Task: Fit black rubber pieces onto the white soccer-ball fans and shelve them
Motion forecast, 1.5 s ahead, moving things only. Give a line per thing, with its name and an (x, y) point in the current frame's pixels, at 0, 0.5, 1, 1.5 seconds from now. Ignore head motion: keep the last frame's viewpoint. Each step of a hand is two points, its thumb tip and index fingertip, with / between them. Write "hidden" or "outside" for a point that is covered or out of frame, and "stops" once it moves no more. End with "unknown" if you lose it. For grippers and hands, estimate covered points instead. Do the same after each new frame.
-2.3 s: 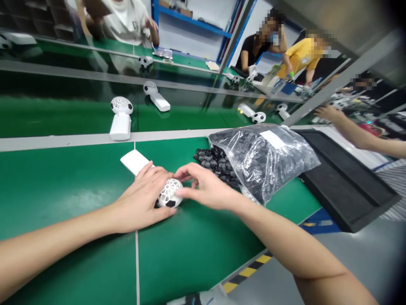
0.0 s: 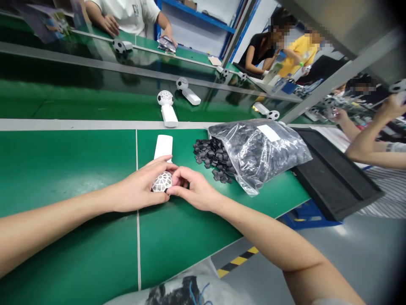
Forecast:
white soccer-ball fan: (162, 174) (164, 177) (151, 186) (143, 187)
left hand: (168, 193)/(179, 173) (169, 200)/(175, 180) (133, 206)/(161, 185) (138, 210)/(151, 181)
right hand: (169, 189)/(177, 187) (207, 184)/(201, 183) (177, 192)/(172, 191) (165, 194)/(157, 196)

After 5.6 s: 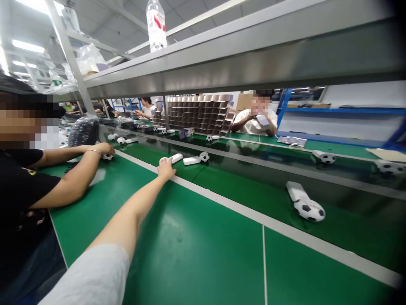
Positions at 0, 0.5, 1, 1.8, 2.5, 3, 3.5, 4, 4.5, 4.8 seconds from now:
white soccer-ball fan: (170, 160) (179, 164) (235, 296) outside outside outside outside outside outside outside
left hand: (177, 167)/(174, 160) (180, 169)/(178, 164) outside/(240, 286) outside outside outside outside outside outside unknown

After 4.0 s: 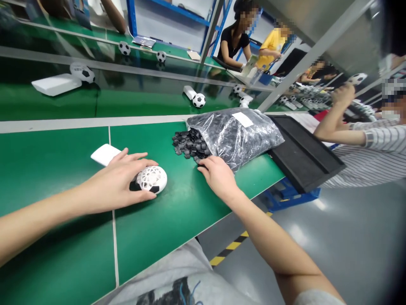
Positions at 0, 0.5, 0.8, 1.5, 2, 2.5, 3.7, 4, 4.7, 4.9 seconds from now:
white soccer-ball fan: (146, 176) (147, 182) (145, 184) (147, 185) (134, 191) (117, 198) (115, 198) (115, 197) (121, 196) (122, 195)
black rubber piece: (155, 189) (144, 198) (139, 202) hidden hidden hidden hidden hidden hidden hidden
left hand: (155, 197)/(157, 169) (146, 203)/(162, 175) (163, 209)/(163, 185) (151, 205)/(160, 184) (143, 209)/(144, 191) (110, 214)/(135, 182) (121, 212)/(134, 179) (118, 209)/(134, 177) (125, 208)/(137, 173) (126, 209)/(138, 176)
right hand: (198, 168)/(197, 168) (184, 183)/(173, 184) (164, 196)/(155, 203) (167, 167)/(171, 165) (179, 153)/(177, 153) (137, 203)/(134, 207) (120, 208)/(125, 205) (118, 207)/(127, 200) (124, 211)/(131, 200) (128, 209)/(134, 200)

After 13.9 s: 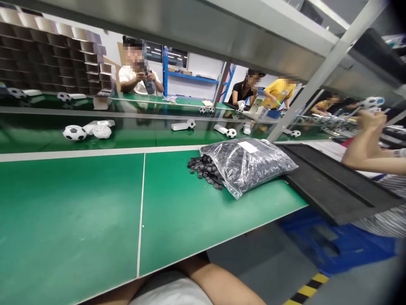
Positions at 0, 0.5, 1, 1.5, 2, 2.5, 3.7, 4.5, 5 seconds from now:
white soccer-ball fan: (102, 130) (102, 130) (102, 130) (127, 128) (150, 182) (164, 186) (178, 183) stops
black rubber piece: hidden hidden hidden hidden hidden (189, 178) (176, 196) (177, 195) (176, 199)

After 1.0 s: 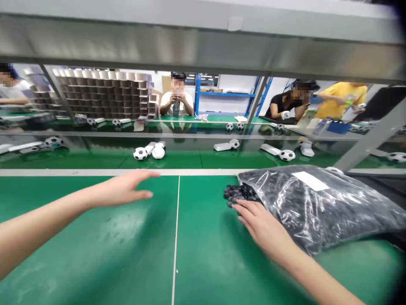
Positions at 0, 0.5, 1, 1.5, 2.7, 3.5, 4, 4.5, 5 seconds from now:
white soccer-ball fan: (159, 152) (167, 149) (190, 215) (203, 222) (220, 224) (219, 225) (217, 225) (199, 211) (199, 214)
black rubber piece: hidden hidden hidden (229, 213) (216, 236) (217, 236) (215, 239) (194, 218) (194, 221)
left hand: (150, 190)/(157, 173) (170, 158)/(171, 151) (171, 226)/(197, 212) (200, 243)/(199, 198) (222, 245)/(219, 215) (220, 242)/(219, 212) (212, 238)/(215, 211) (192, 219)/(209, 199) (200, 232)/(209, 203)
right hand: (242, 215)/(233, 207) (236, 210)/(230, 211) (236, 213)/(231, 211) (231, 213)/(227, 213) (211, 239)/(216, 212) (215, 237)/(218, 211) (223, 223)/(220, 212) (235, 204)/(228, 204) (212, 226)/(210, 226)

